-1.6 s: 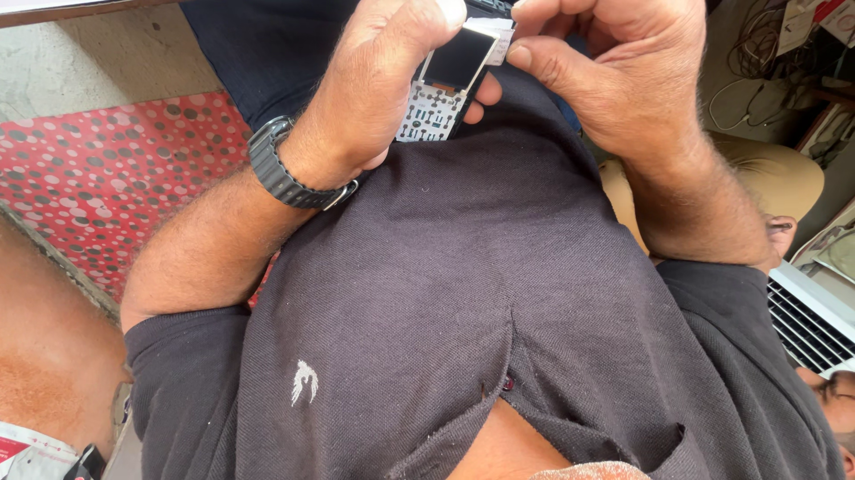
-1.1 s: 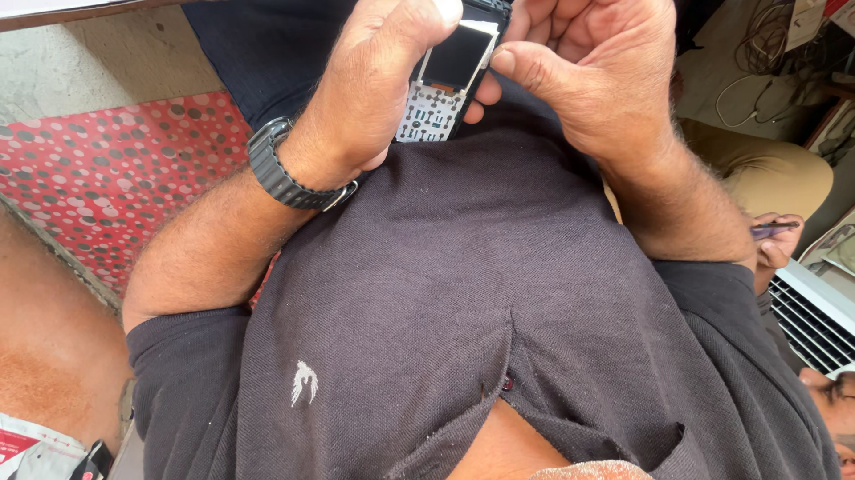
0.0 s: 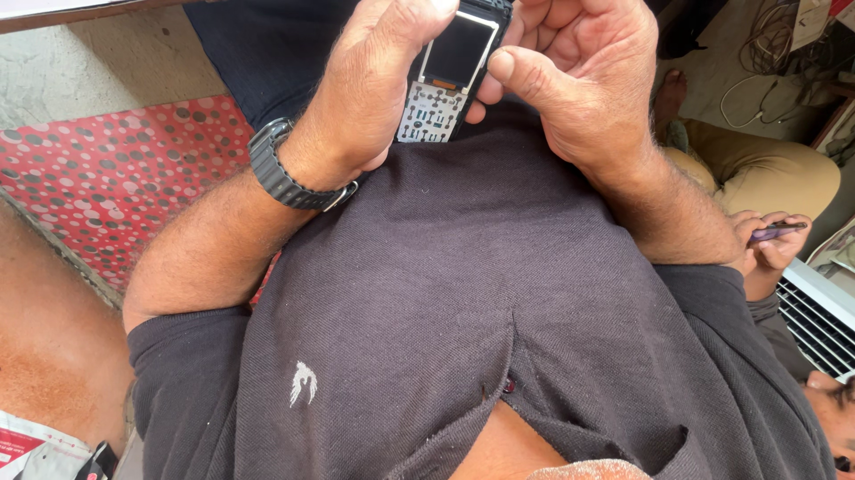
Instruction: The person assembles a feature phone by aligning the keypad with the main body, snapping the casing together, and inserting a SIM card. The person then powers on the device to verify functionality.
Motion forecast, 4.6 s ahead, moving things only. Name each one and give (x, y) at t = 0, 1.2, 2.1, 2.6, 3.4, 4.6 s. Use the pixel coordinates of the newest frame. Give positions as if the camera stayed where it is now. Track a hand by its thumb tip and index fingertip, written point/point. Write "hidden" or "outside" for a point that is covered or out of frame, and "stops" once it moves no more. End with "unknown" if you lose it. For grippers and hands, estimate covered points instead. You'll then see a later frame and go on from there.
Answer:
feature phone body with exposed keypad board: (445, 76) (454, 16) (468, 11) (470, 10) outside (463, 9)
left hand: outside/(487, 32) outside outside outside outside outside
right hand: (499, 51)/(515, 16) (493, 29)/(478, 33) (504, 28)/outside (510, 28)/(480, 8) (510, 7)/outside (496, 14)/outside

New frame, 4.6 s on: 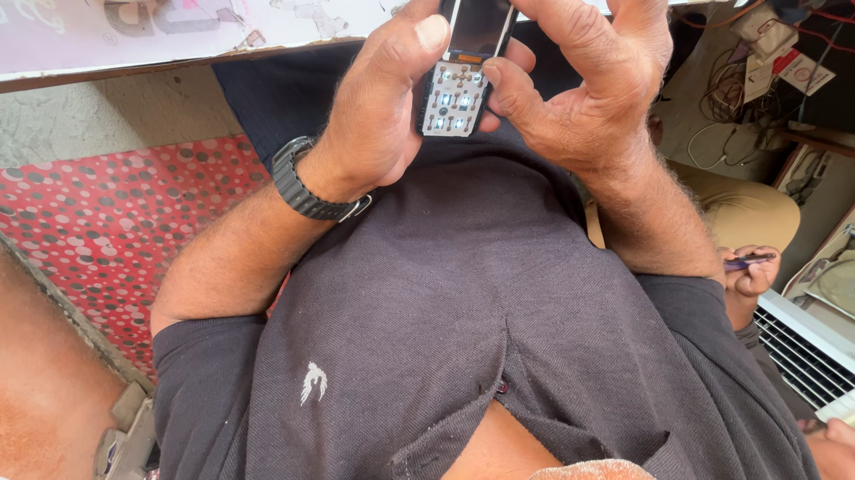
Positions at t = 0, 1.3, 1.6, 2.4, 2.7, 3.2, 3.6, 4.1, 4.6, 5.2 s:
left hand: (426, 22)/(489, 20) (435, 30)/(490, 48) (434, 31)/(486, 48) (428, 25)/(480, 30) (429, 37)/(479, 18) (436, 48)/(479, 44) (435, 49)/(481, 37) (432, 53)/(481, 25) (427, 42)/(480, 9) (431, 45)/(474, 33)
right hand: (488, 68)/outside (503, 49)/(539, 2) (502, 48)/(536, 2) (492, 53)/outside (488, 53)/(535, 5) (488, 54)/(530, 8) (489, 58)/(524, 4) (489, 55)/(518, 1) unknown

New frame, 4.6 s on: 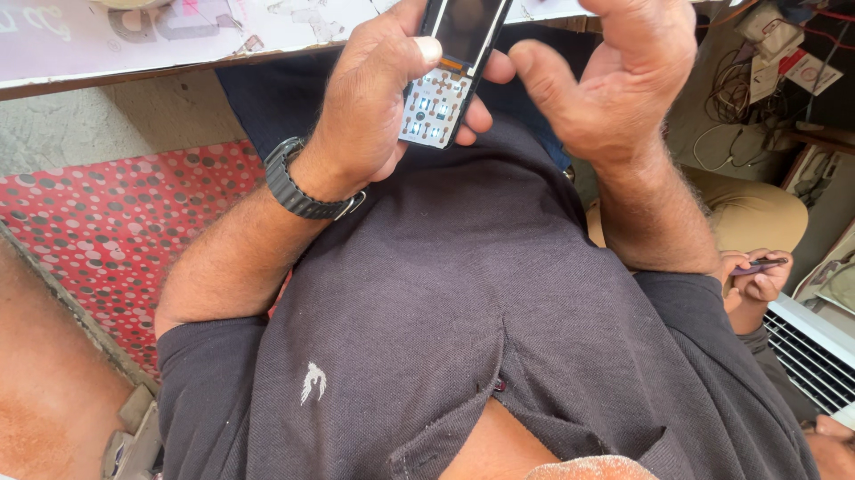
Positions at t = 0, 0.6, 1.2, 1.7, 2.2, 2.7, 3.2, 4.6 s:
feature phone body with exposed keypad board: (449, 72) (451, 74) (450, 71) outside outside outside outside outside
left hand: (425, 45)/(477, 12) (429, 48)/(472, 36) (428, 44)/(479, 14) outside outside outside outside outside

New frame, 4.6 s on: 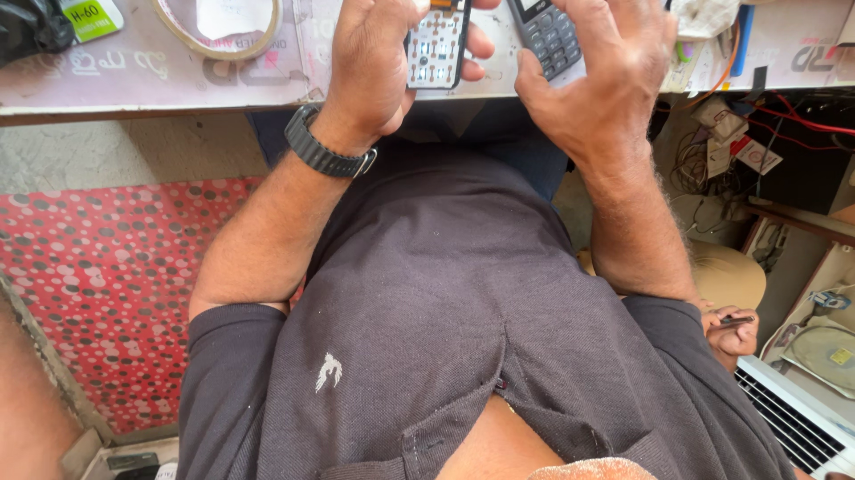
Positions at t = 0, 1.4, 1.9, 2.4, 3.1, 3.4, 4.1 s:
feature phone body with exposed keypad board: (438, 32) (442, 27) (438, 36) (446, 30) (437, 9) (452, 0) (454, 1)
dark front cover with keypad: (545, 29) (545, 29) (547, 31) (560, 29) (473, 3) outside outside
right hand: (530, 61)/(553, 5) (518, 49)/(535, 19) (542, 54)/outside (571, 29)/(570, 13) (466, 29)/outside outside outside

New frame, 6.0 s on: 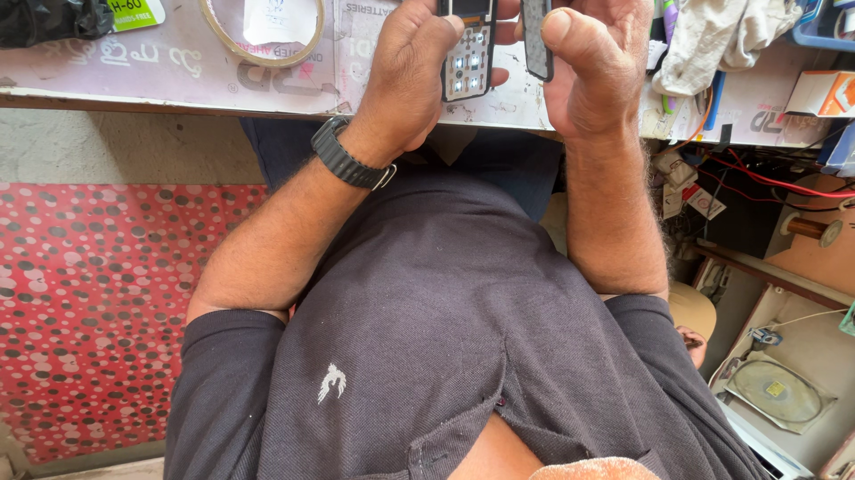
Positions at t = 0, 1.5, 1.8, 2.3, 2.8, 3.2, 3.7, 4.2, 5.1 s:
feature phone body with exposed keypad board: (468, 40) (458, 51) (456, 52) (458, 50) (459, 50) (458, 51) (456, 59) (453, 57) (460, 42)
dark front cover with keypad: (536, 33) (493, 37) (491, 38) (492, 36) (492, 36) (493, 37) (491, 38) (484, 40) (482, 44)
left hand: (453, 21)/outside (457, 22)/(486, 6) (457, 21)/(485, 15) (458, 20)/(488, 8) (459, 24)/(488, 18) (458, 27)/(487, 9) (452, 40)/outside (454, 36)/outside (456, 31)/(489, 4)
right hand: (557, 29)/outside (476, 55)/outside (472, 54)/outside (473, 53)/outside (475, 56)/outside (475, 54)/outside (472, 53)/outside (463, 52)/outside (457, 51)/outside

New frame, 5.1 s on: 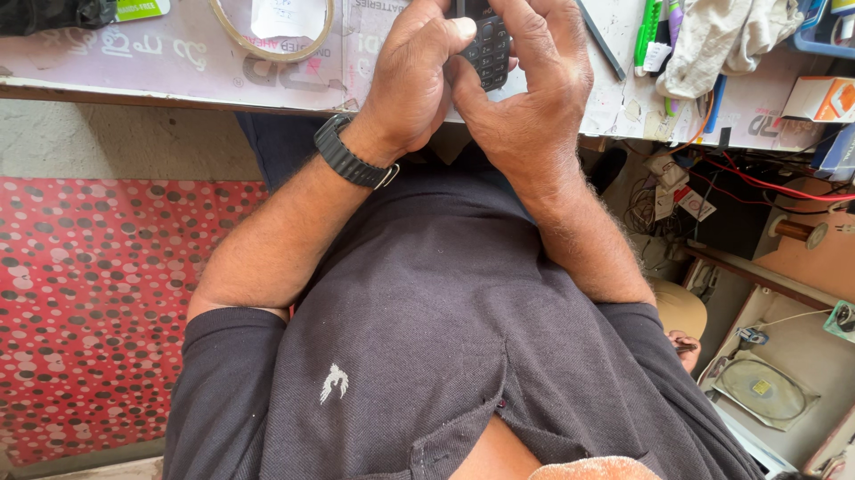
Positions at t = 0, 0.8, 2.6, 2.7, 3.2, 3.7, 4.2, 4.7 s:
feature phone body with exposed keypad board: (465, 40) (465, 40) (465, 66) stops
dark front cover with keypad: (488, 43) (488, 43) (468, 68) stops
left hand: (462, 29)/(495, 3) (464, 30)/(496, 1) (442, 24)/(453, 33) (443, 26)/(454, 35) (445, 27)/(459, 39) (450, 33)/(463, 44) stops
right hand: (462, 50)/outside (464, 55)/outside (503, 65)/(500, 41) (509, 46)/(490, 41) (500, 50)/(492, 46) (503, 50)/(490, 48) (507, 45)/(493, 44) (503, 47)/(488, 49)

